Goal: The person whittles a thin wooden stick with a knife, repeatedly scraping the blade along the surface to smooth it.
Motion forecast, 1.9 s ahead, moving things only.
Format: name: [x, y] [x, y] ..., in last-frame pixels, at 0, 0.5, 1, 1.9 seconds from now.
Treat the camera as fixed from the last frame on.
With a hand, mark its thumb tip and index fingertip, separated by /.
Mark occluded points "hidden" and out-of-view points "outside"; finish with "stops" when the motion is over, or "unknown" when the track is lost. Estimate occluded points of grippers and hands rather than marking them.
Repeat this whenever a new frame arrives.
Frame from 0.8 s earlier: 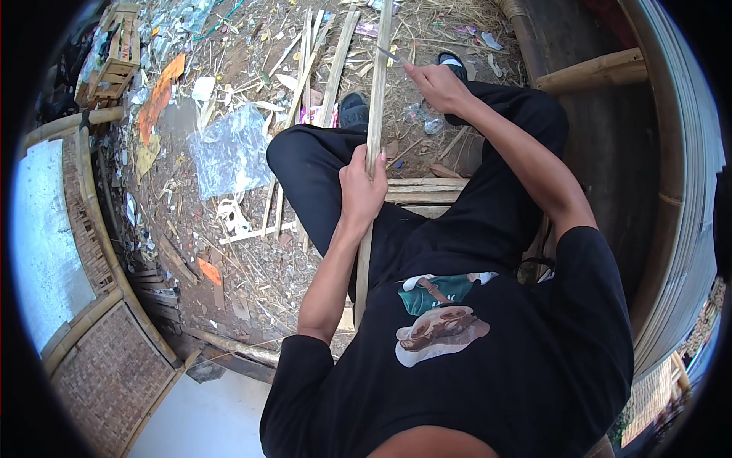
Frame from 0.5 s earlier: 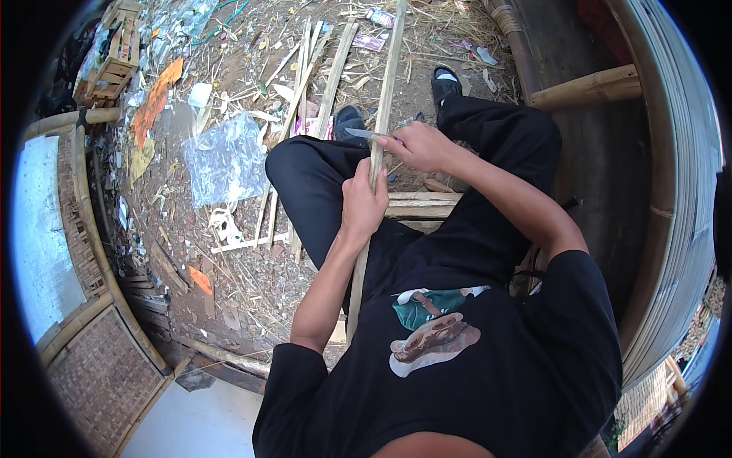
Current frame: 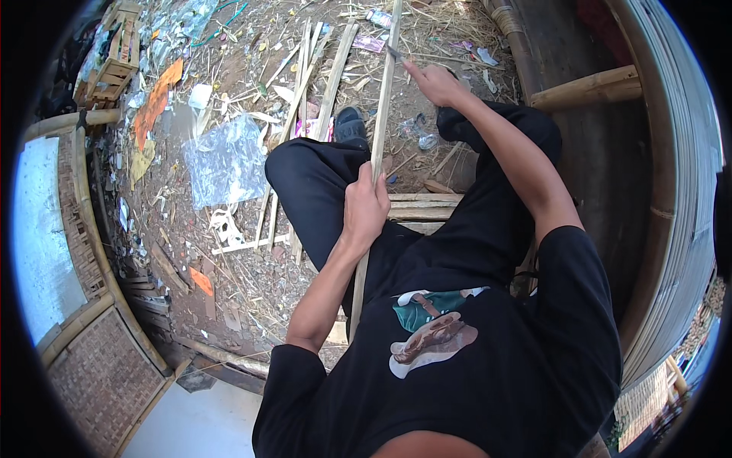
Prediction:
small knife with pink handle: [400, 58] [425, 77] [412, 84] [400, 87]
left hand: [383, 170]/[378, 168] [381, 172]/[375, 158] [386, 177]/[395, 167] [393, 170]/[391, 145]
right hand: [403, 61]/[429, 89] [414, 87]/[431, 95] [394, 91]/[403, 109] [426, 110]/[407, 87]

